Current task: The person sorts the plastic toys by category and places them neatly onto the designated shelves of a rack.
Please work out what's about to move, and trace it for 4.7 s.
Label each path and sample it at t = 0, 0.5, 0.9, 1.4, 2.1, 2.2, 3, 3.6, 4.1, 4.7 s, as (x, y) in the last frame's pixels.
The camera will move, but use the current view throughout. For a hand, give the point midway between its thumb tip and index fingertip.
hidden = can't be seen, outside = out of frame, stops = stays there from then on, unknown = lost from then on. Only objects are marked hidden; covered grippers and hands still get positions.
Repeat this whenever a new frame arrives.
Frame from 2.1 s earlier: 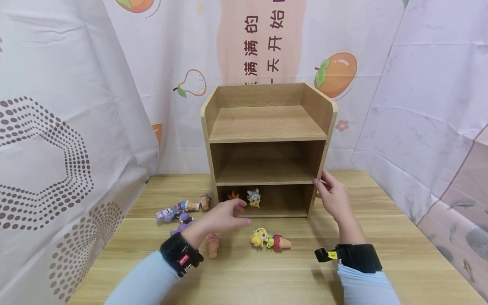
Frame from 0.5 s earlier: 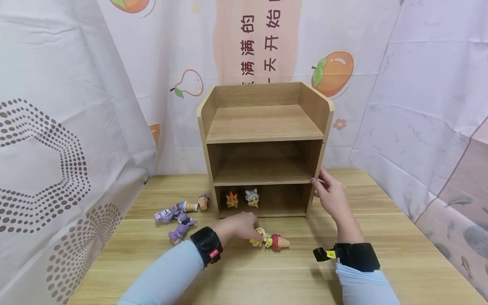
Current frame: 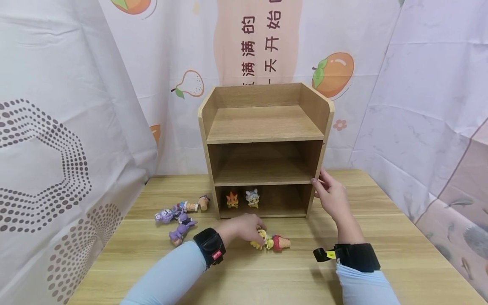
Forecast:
yellow figurine with white pointed ears: (260, 239) (260, 241) (261, 240) (260, 231) (253, 220) (252, 217) (245, 211) (250, 210) (256, 208) (266, 208)
left hand: (270, 240) (271, 242) (269, 241) (266, 235) (259, 224) (257, 222) (252, 216) (255, 215) (262, 213) (273, 212)

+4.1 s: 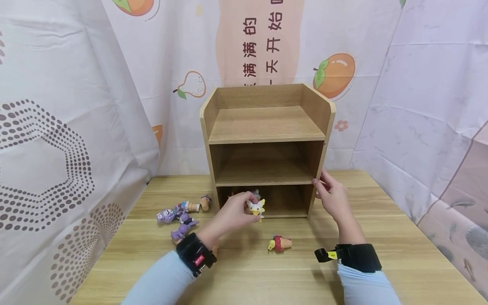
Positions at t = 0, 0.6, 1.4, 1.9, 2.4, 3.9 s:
yellow figurine with white pointed ears: (257, 208) (268, 208) (278, 205) (280, 202) (284, 198) (288, 196)
left hand: (263, 213) (274, 212) (283, 208) (286, 204) (289, 200) (293, 199)

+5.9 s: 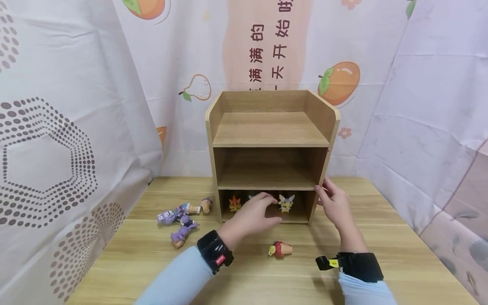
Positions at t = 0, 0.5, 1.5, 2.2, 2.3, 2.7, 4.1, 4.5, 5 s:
left hand: (284, 212) (267, 212) (204, 187) (180, 192) (178, 194) (175, 203) (174, 218) (174, 219) (172, 215)

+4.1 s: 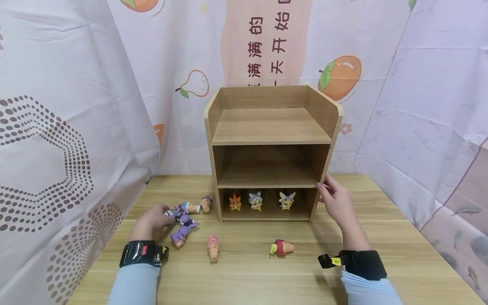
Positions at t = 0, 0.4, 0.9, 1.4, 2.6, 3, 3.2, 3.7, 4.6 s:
purple bunny-eared figurine with white face: (170, 213) (170, 213) (170, 209) (169, 200) (175, 187) (180, 186) (186, 187) (201, 188) (221, 192)
left hand: (173, 218) (173, 218) (171, 214) (172, 204) (180, 190) (185, 190) (191, 190) (207, 192) (227, 195)

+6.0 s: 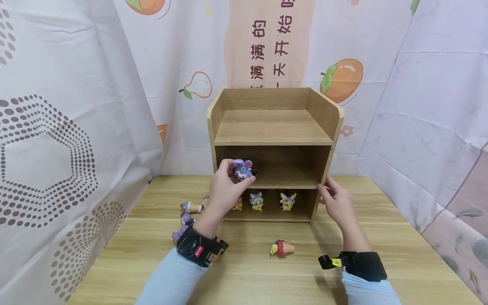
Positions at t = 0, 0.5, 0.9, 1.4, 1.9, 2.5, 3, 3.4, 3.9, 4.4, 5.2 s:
left hand: (250, 172) (254, 166) (255, 165) (251, 163) (248, 166) (240, 162) (241, 162) (242, 166) (239, 173) (231, 181) (215, 194)

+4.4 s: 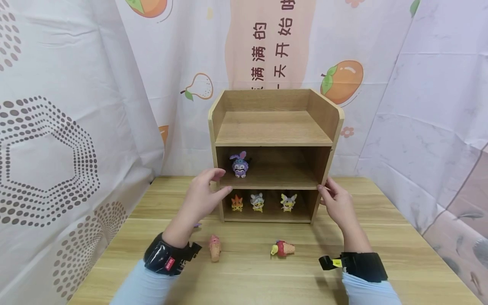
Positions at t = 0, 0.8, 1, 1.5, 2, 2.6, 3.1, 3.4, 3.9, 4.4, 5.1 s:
purple long-eared figurine: (187, 227) (187, 227) (187, 227) (187, 227) (187, 227) (194, 225) (195, 226) (195, 224) (196, 215) (209, 203) (227, 191)
left hand: (232, 181) (216, 195) (212, 198) (205, 212) (199, 226) (190, 236) (188, 235) (190, 231) (200, 220) (214, 206) (234, 190)

